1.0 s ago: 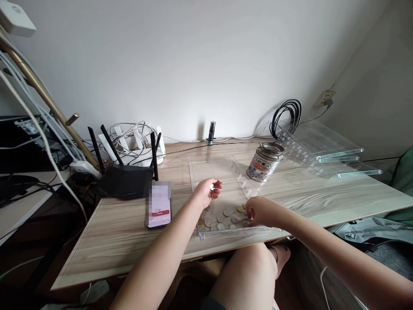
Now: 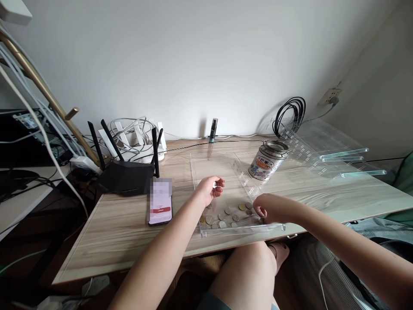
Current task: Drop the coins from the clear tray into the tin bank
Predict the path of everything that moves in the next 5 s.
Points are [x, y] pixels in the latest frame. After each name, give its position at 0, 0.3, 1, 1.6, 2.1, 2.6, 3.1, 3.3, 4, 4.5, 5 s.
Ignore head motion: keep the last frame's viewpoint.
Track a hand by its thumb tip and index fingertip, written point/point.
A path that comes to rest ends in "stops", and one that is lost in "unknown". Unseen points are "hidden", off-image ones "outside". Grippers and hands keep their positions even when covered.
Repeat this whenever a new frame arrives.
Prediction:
handful of mixed coins: [215, 185] [214, 183] [214, 184] [211, 183] [211, 183] [212, 184] [218, 190] [214, 189] [208, 186] [210, 186] [219, 173]
left hand: [219, 180]/[223, 181] [217, 178]/[221, 179] [216, 176]/[220, 179] [213, 175]/[214, 178] [214, 177]/[216, 178] [216, 177]/[218, 179] [223, 180]/[225, 186] [220, 180]/[220, 183] [211, 177]/[211, 178] [212, 181]/[214, 177] [220, 166]/[227, 166]
right hand: [270, 219]/[264, 220] [226, 216]/[221, 213] [223, 196]/[222, 195] [228, 222]/[220, 215] [231, 224]/[225, 224] [243, 224]/[242, 224] [239, 181]/[235, 181] [250, 202]/[247, 201] [267, 219]/[261, 217] [286, 142]/[283, 145] [282, 141]/[278, 142]

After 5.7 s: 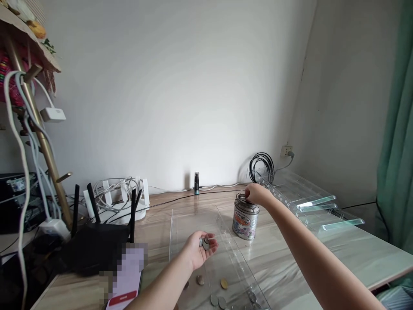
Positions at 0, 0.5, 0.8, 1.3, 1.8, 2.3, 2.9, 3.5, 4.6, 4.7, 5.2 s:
handful of mixed coins: [205, 244] [201, 236] [199, 236] [203, 242] [209, 232] [212, 237] [210, 234] [209, 243] [209, 235] [210, 235] [211, 230]
left hand: [207, 235]/[211, 234] [200, 227]/[206, 226] [198, 225]/[202, 225] [206, 228]/[208, 233] [215, 226]/[213, 236] [216, 230]/[217, 238] [214, 226]/[216, 232] [212, 242]/[214, 235] [213, 236]/[213, 230] [214, 234]/[213, 232] [210, 228]/[212, 230]
right hand: [252, 201]/[248, 201] [226, 196]/[222, 197] [205, 230]/[204, 232] [248, 199]/[244, 199] [211, 221]/[211, 226] [249, 197]/[248, 199] [230, 200]/[226, 199] [248, 195]/[246, 195] [241, 197]/[239, 197] [249, 197]/[247, 197] [227, 204]/[225, 205]

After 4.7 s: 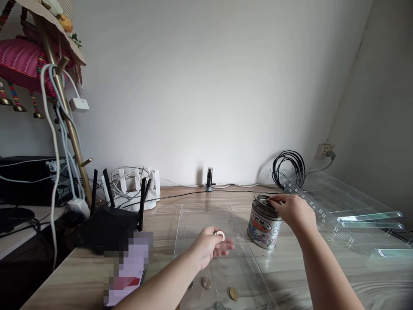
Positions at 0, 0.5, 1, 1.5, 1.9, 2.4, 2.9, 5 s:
handful of mixed coins: [220, 236] [221, 231] [216, 234] [218, 229] [213, 233] [212, 232] hidden hidden
left hand: [225, 236]/[223, 233] [221, 228]/[222, 231] [219, 237]/[221, 229] [219, 225]/[222, 228] [216, 222]/[221, 223] [205, 215]/[216, 219] [206, 213]/[217, 213] outside
right hand: [270, 199]/[269, 199] [242, 203]/[239, 205] [263, 198]/[261, 197] [240, 205]/[237, 201] [241, 203]/[237, 205] [260, 197]/[258, 198] [239, 204]/[234, 204] outside/[242, 289]

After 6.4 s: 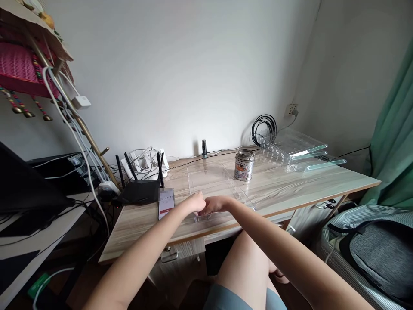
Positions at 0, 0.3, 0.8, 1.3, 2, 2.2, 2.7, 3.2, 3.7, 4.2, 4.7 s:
handful of gold and silver coins: hidden [193, 188] [206, 194] [213, 181] [215, 184] [215, 184] [215, 185] [213, 182] stops
left hand: [203, 206]/[203, 202] [194, 184]/[197, 182] [204, 187]/[206, 184] [215, 176]/[215, 172] [210, 175]/[216, 176] [212, 175]/[219, 176] [210, 174]/[219, 176] [205, 171]/[214, 171] stops
right hand: [200, 219]/[200, 218] [200, 219]/[198, 217] [203, 187]/[203, 189] [248, 150]/[245, 152] [217, 178]/[217, 183] [218, 182]/[216, 184] [247, 151]/[246, 153] [226, 160]/[224, 160] [235, 149]/[235, 152] [224, 163]/[222, 163] [237, 150]/[237, 153]

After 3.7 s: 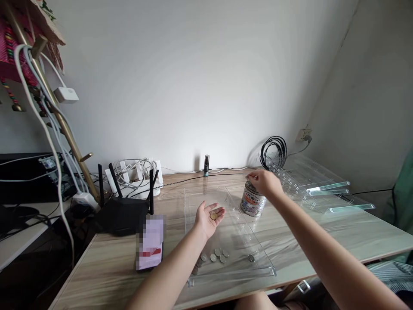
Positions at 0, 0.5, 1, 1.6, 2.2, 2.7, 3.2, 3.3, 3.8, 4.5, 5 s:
right hand: [247, 178]/[246, 180] [232, 195]/[229, 194] [250, 179]/[249, 182] [217, 218]/[213, 221] [258, 182]/[256, 183] [251, 257]/[247, 249] [258, 260]/[250, 258] [258, 263]/[252, 261] [253, 267]/[254, 267] [254, 266]/[256, 272] [216, 220]/[210, 218]

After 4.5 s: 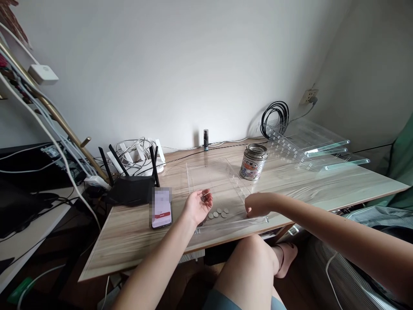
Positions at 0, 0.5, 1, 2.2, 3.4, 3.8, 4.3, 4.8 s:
small handful of coins: [204, 199] [201, 199] [190, 199] [189, 201] [195, 203] stops
left hand: [202, 192]/[207, 190] [198, 191]/[200, 190] [189, 191]/[188, 191] [188, 192]/[187, 192] [194, 195]/[194, 194] stops
right hand: [252, 216]/[254, 220] [217, 184]/[211, 183] [201, 220]/[200, 219] [201, 224]/[200, 225] [228, 213]/[226, 211] [225, 217]/[222, 213] [223, 216]/[217, 211] [221, 214]/[216, 209]

